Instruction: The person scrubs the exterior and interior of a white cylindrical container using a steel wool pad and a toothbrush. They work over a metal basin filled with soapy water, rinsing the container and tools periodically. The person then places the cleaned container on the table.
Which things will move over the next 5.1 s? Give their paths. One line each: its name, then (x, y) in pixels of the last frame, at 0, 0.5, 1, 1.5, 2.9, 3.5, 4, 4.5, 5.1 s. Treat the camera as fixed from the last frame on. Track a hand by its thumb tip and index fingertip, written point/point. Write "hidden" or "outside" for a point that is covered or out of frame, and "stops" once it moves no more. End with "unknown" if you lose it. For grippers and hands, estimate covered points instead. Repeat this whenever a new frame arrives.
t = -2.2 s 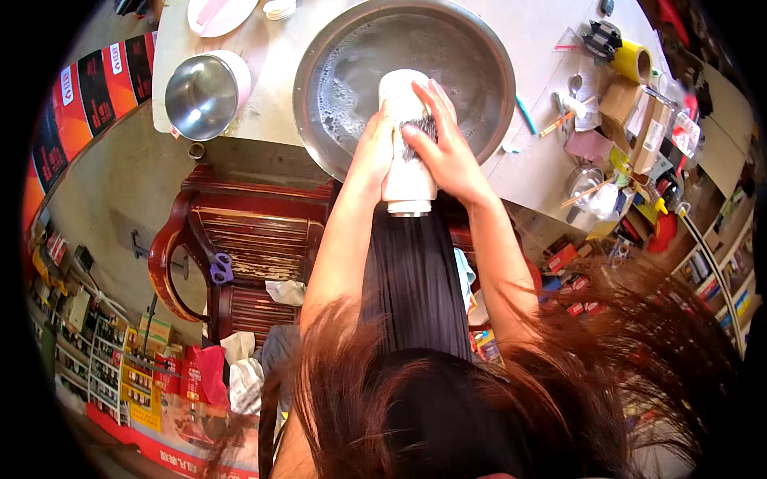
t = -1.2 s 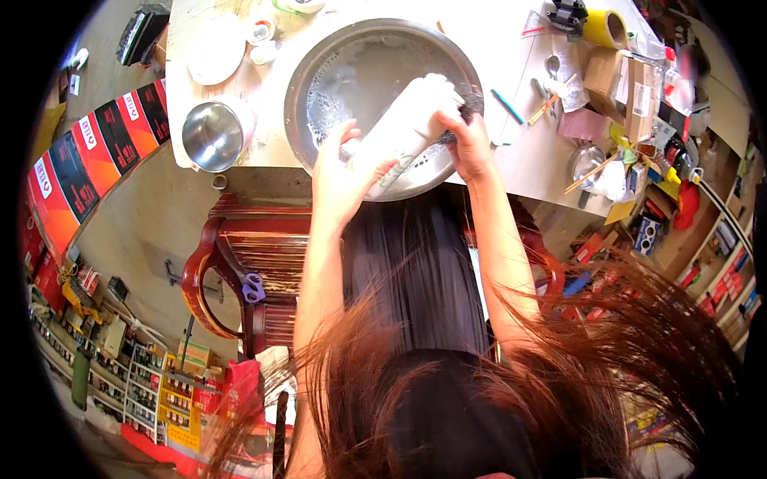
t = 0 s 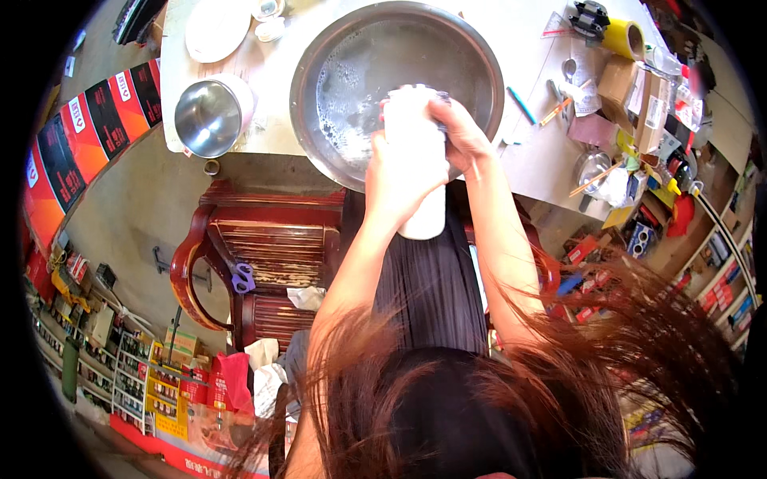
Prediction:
white cylindrical bottle: (416, 160) (424, 158) (414, 151) (422, 138) (413, 139) (389, 166) (391, 150) (377, 99) (367, 132)
steel wool pad: (442, 103) (443, 105) (444, 107) (456, 100) (447, 113) (434, 107) (442, 109) (411, 120) hidden
left hand: (438, 164)/(394, 135) (439, 180)/(423, 148) (440, 171)/(397, 148) (433, 168)/(396, 139) (443, 177)/(394, 151) (353, 164)/(414, 163) (348, 152)/(404, 143) (388, 127)/(377, 111) (336, 143)/(377, 135)
right hand: (413, 102)/(399, 93) (454, 100)/(410, 87) (412, 102)/(403, 97) (428, 96)/(409, 88) (413, 121)/(405, 99) (428, 87)/(433, 89) (421, 109)/(432, 100) (420, 138)/(417, 115) (492, 135)/(492, 127)

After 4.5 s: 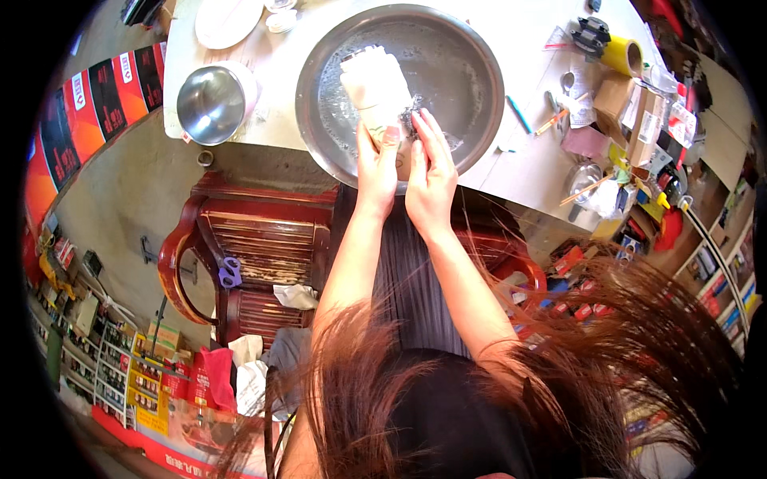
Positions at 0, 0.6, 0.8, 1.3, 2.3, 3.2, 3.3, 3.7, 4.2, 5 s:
white cylindrical bottle: (379, 99) (366, 131) (367, 136) (373, 140) (381, 149) (397, 143) (395, 142) (389, 139) (391, 143) (386, 146)
small toothbrush with light blue head: (503, 150) (506, 150) (506, 150) (498, 148) (414, 100) (401, 115) (411, 114) stops
left hand: (389, 127)/(377, 111) (336, 140)/(375, 135) (328, 143)/(368, 140) (348, 147)/(375, 142) (350, 151)/(394, 149) (410, 167)/(392, 139) (411, 166)/(388, 138) (403, 162)/(383, 135) (364, 150)/(404, 142) (360, 150)/(405, 143)
right hand: (419, 139)/(417, 117) (487, 140)/(488, 133) (502, 154)/(507, 149) (487, 156)/(501, 154) (434, 105)/(424, 105) (425, 110)/(429, 116) (434, 109)/(437, 115) (436, 107)/(441, 114) (427, 95)/(429, 98) (428, 112)/(428, 115)

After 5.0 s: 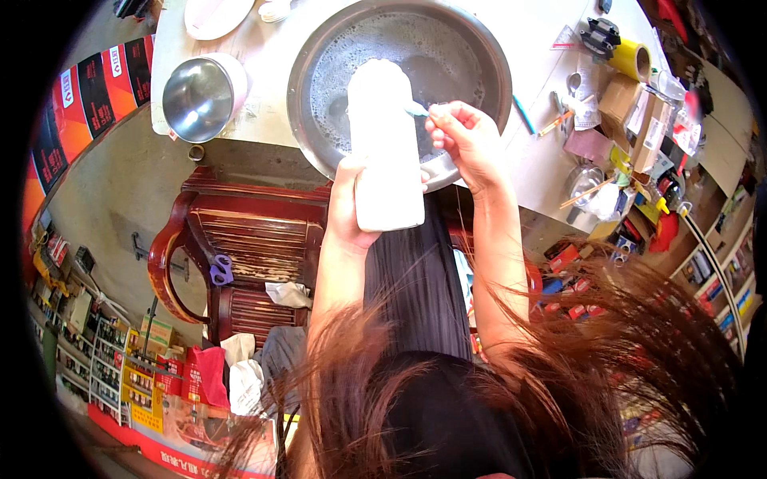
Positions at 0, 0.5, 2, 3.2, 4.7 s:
white cylindrical bottle: (385, 145) (375, 140) (408, 140) (399, 148) (392, 139)
small toothbrush with light blue head: (417, 110) (421, 83) (446, 79) (422, 114) (416, 104)
left hand: (357, 149)/(405, 142) (344, 142)/(395, 129) (403, 144)/(386, 119) (394, 148)/(402, 137) (358, 127)/(412, 124)
right hand: (431, 110)/(430, 113) (432, 85)/(432, 90) (456, 91)/(453, 98) (434, 112)/(434, 120) (431, 102)/(429, 107)

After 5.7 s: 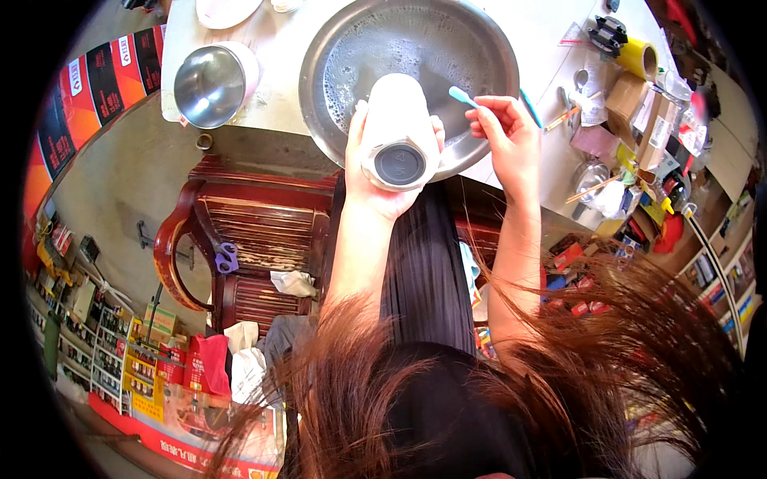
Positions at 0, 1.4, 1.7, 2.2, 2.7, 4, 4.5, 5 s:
white cylindrical bottle: (399, 133) (376, 111) (357, 141) (342, 145) (337, 140) (373, 138) (366, 129) (381, 115)
steel wool pad: hidden hidden hidden (404, 101) (396, 86) (424, 95) (411, 88) (425, 91)
small toothbrush with light blue head: (461, 96) (528, 143) stops
left hand: (361, 106)/(414, 99) (413, 142)/(410, 69) (384, 149)/(360, 104) (369, 156)/(345, 112) (374, 137)/(351, 106) (408, 150)/(381, 102) (399, 144)/(388, 97) (389, 142)/(378, 95)
right hand: (480, 107)/(476, 105) (449, 85)/(424, 85) (395, 117)/(412, 91) (397, 93)/(409, 89) (389, 96)/(395, 79) (407, 82)/(399, 71) (417, 66)/(397, 74) (444, 78)/(418, 70)

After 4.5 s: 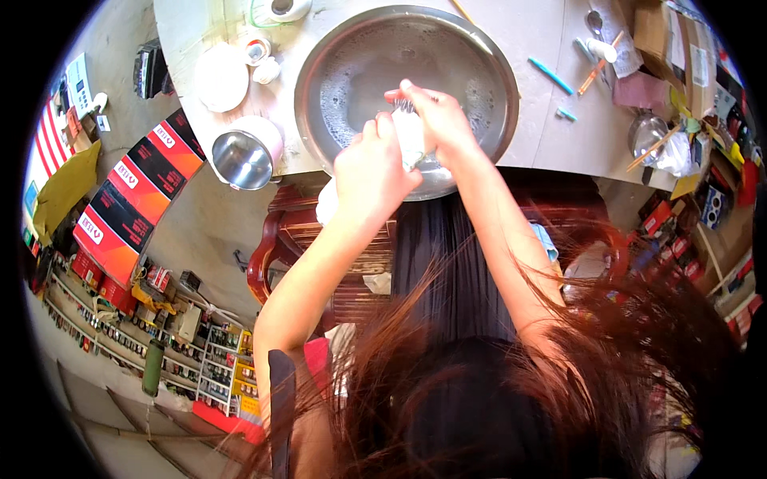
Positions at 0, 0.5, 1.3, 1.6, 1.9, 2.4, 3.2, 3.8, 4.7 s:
white cylindrical bottle: (374, 164) (382, 148) (380, 176) (399, 183) (390, 193) (388, 191) (377, 146) (386, 154) (380, 158)
steel wool pad: (406, 108) (421, 105) (420, 123) (445, 137) (431, 134) (423, 133) (419, 107) (414, 99) (433, 125)
left hand: (411, 167)/(383, 129) (397, 171)/(374, 130) (411, 175)/(386, 127) (420, 186)/(394, 135) (422, 196)/(398, 143) (415, 200)/(388, 143) (387, 177)/(367, 119) (393, 182)/(369, 127) (393, 182)/(374, 125)
right hand: (401, 86)/(389, 99) (434, 86)/(407, 87) (401, 115)/(388, 100) (436, 113)/(419, 99) (410, 116)/(386, 104) (400, 113)/(380, 110) (415, 96)/(405, 89) (414, 83)/(400, 84) (405, 124)/(400, 119)

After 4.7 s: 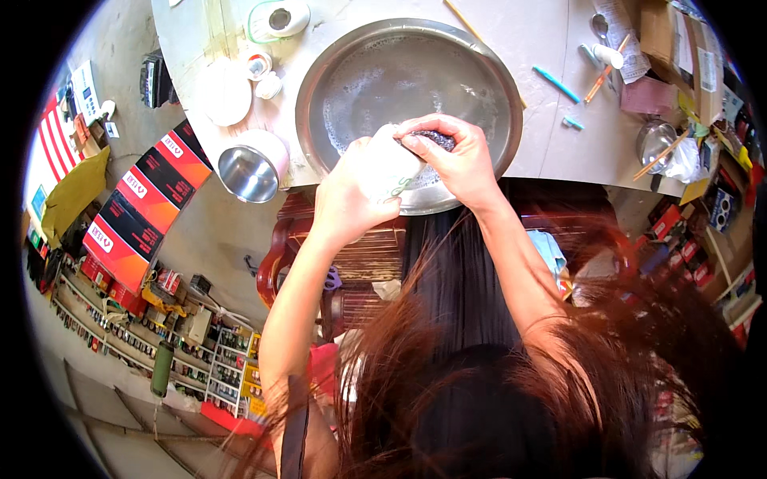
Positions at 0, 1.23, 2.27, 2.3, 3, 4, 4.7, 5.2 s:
white cylindrical bottle: (381, 174) (361, 172) (358, 184) (358, 185) (366, 190) (363, 161) (407, 146) (427, 160)
steel wool pad: (433, 141) (423, 154) (426, 155) (425, 155) (404, 132) (410, 141) (445, 123) (413, 101)
left hand: (395, 198)/(374, 141) (383, 199)/(351, 141) (384, 206)/(349, 153) (384, 207)/(349, 153) (377, 220)/(362, 154) (389, 180)/(341, 136) (451, 164)/(388, 120) (442, 195)/(415, 126)
right hand: (404, 142)/(399, 136) (402, 147)/(399, 140) (404, 160)/(401, 148) (404, 160)/(401, 148) (400, 141)/(397, 117) (420, 123)/(402, 119) (449, 141)/(438, 112) (409, 87)/(386, 87)

